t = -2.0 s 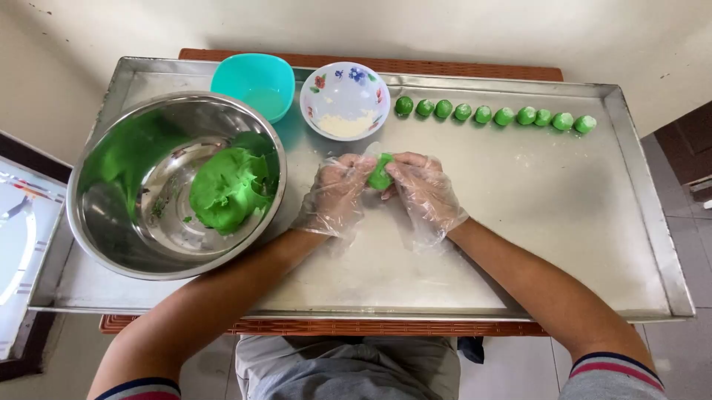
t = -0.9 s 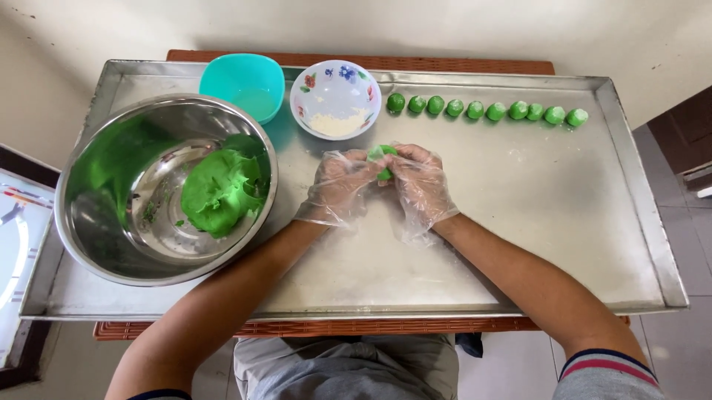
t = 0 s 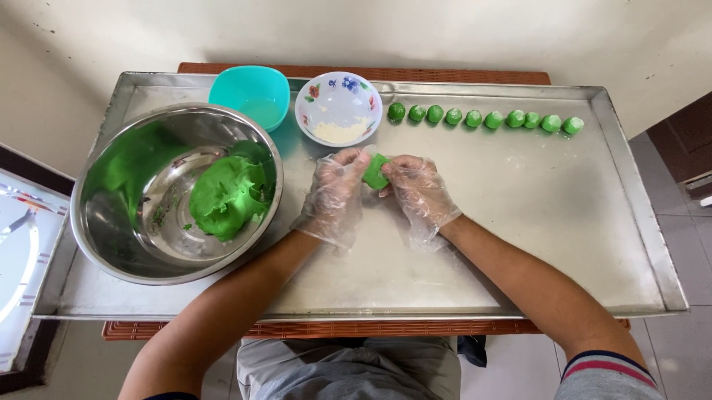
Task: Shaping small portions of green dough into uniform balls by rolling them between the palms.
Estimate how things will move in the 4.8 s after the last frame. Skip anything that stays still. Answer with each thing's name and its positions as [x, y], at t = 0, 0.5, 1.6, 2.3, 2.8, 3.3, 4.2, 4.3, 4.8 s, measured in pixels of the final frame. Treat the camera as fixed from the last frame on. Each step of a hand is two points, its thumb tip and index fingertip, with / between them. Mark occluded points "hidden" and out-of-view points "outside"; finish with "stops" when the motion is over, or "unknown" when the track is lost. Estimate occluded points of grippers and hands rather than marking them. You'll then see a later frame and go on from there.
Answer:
left hand: [382, 151]/[382, 150] [380, 158]/[374, 164] [385, 162]/[376, 155] [389, 164]/[382, 162] [387, 166]/[387, 163] [353, 145]/[362, 136] [383, 156]/[381, 147] [383, 172]/[374, 166] [388, 158]/[380, 149]
right hand: [376, 163]/[376, 166] [364, 186]/[368, 179] [383, 160]/[386, 154] [372, 171]/[375, 156] [378, 166]/[379, 165] [386, 162]/[384, 163] [380, 160]/[382, 161] [380, 160]/[379, 163] [378, 171]/[379, 167]

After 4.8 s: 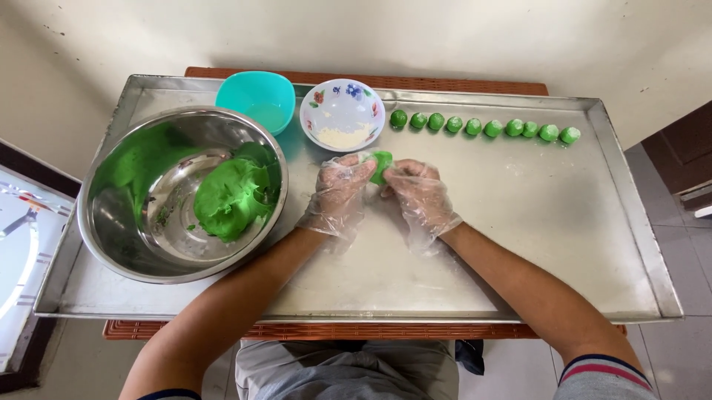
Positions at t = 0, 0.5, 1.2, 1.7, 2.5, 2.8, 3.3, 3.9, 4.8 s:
small piece of green dough: [379, 167] [386, 167] [384, 170] [383, 170] [384, 179] [386, 182] [388, 160] [385, 182] [384, 167]
left hand: [391, 163]/[383, 154] [388, 174]/[386, 159] [405, 176]/[400, 167] [405, 178]/[398, 166] [389, 176]/[383, 176] [391, 168]/[387, 170] [363, 146]/[372, 155] [396, 186]/[394, 175] [388, 170]/[381, 160]
right hand: [381, 176]/[382, 172] [388, 171]/[391, 164] [387, 167]/[388, 160] [386, 167]/[387, 164] [383, 165]/[385, 164] [383, 167]/[385, 166] [395, 155]/[398, 153] [387, 175]/[384, 176] [387, 162]/[387, 162]

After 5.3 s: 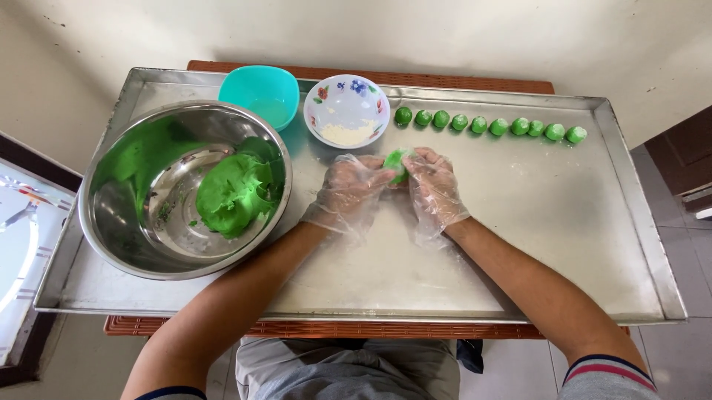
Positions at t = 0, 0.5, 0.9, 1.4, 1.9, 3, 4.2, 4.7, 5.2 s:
left hand: [385, 166]/[380, 152] [385, 167]/[378, 156] [399, 174]/[395, 167] [392, 167]/[380, 148] [391, 166]/[387, 162] [400, 177]/[389, 152] [393, 171]/[390, 164] [393, 163]/[390, 156] [393, 176]/[391, 167]
right hand: [399, 156]/[400, 157] [407, 147]/[407, 149] [382, 170]/[386, 156] [392, 144]/[397, 145] [396, 160]/[398, 156] [393, 166]/[397, 160] [413, 160]/[399, 158] [403, 149]/[412, 149] [390, 164]/[391, 157]

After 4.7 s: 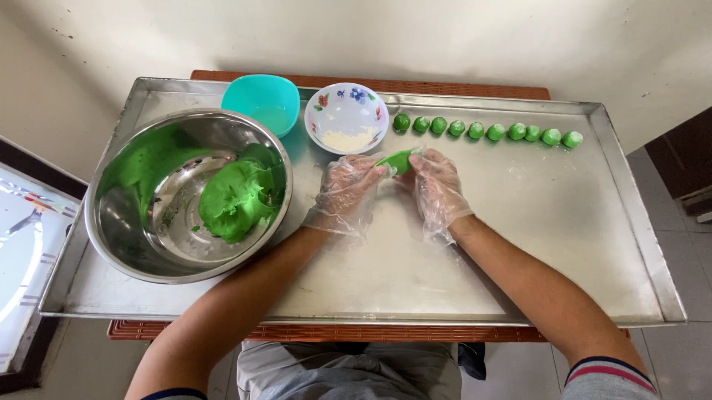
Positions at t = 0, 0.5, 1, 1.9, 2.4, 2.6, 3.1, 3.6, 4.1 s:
small piece of green dough: [397, 162] [390, 180] [397, 171] [385, 180] [396, 176] [395, 191] [392, 176] [396, 176] [405, 161]
left hand: [392, 167]/[389, 161] [392, 180]/[390, 171] [395, 171]/[391, 165] [389, 171]/[384, 165] [383, 170]/[373, 144] [405, 190]/[398, 169] [388, 172]/[381, 153] [392, 175]/[393, 171] [398, 179]/[394, 163]
right hand: [402, 153]/[410, 153] [389, 168]/[390, 161] [385, 160]/[391, 164] [383, 180]/[384, 181] [394, 165]/[397, 161] [387, 186]/[387, 178] [390, 177]/[393, 158] [401, 174]/[403, 147] [412, 152]/[421, 149]

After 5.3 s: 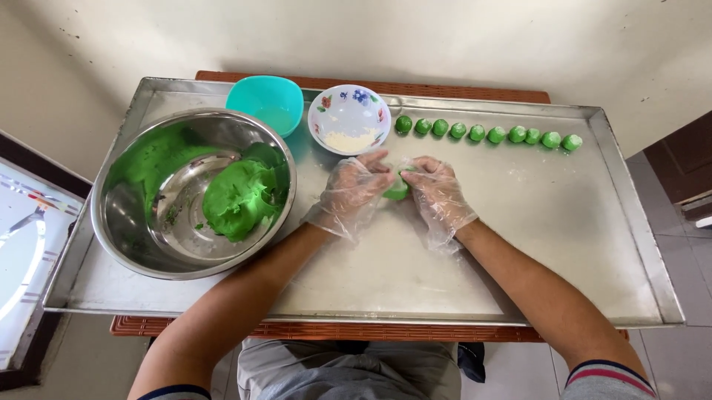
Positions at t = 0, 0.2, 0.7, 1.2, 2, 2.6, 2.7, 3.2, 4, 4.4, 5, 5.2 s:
small piece of green dough: [396, 186] [398, 189] [397, 176] [398, 185] [395, 174] [399, 174] [402, 174] [399, 191] [403, 167] [398, 174] [400, 180] [399, 172]
left hand: [401, 183]/[390, 154] [398, 186]/[394, 181] [397, 172]/[394, 165] [396, 171]/[388, 154] [391, 171]/[384, 162] [389, 176]/[388, 175] [389, 182]/[375, 140] [395, 185]/[395, 172] [390, 171]/[385, 169] [398, 174]/[392, 153] [392, 183]/[387, 185] [393, 166]/[387, 167]
right hand: [395, 171]/[402, 165] [394, 174]/[401, 167] [401, 169]/[406, 168] [395, 169]/[399, 164] [400, 166]/[406, 165] [402, 169]/[407, 163] [404, 170]/[409, 160] [397, 188]/[401, 176] [413, 163]/[419, 158] [408, 168]/[408, 165] [403, 175]/[401, 166] [412, 167]/[414, 157]

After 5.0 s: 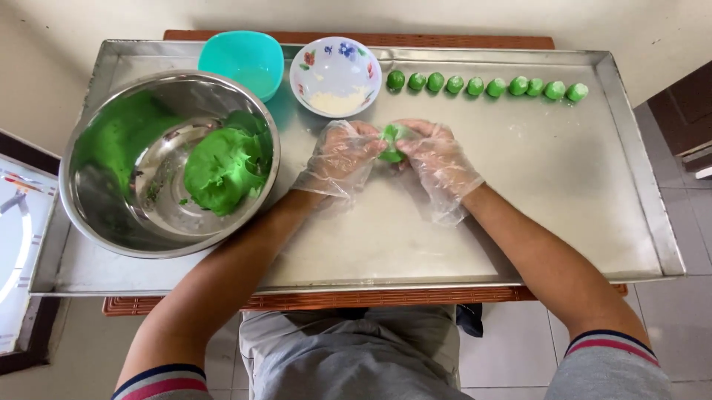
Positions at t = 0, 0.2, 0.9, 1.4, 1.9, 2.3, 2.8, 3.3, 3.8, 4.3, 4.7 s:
small piece of green dough: [392, 143] [391, 135] [385, 150] [393, 139] [390, 156] [383, 149] [390, 137] [406, 126] [405, 134] stops
left hand: [383, 146]/[379, 149] [385, 129]/[379, 129] [386, 141]/[383, 131] [381, 138]/[373, 121] [390, 147]/[385, 139] [392, 136]/[389, 129] [393, 130]/[390, 120] [387, 125]/[377, 94] [362, 77]/[351, 49] [385, 85]/[360, 68] [390, 56]/[365, 61]
right hand: [395, 137]/[392, 128] [404, 128]/[406, 116] [393, 150]/[390, 141] [403, 135]/[406, 126] [387, 153]/[390, 140] [381, 148]/[382, 143] [377, 158]/[387, 144] [444, 108]/[410, 111] [445, 108]/[409, 121] [454, 106]/[408, 119] [455, 107]/[408, 120]

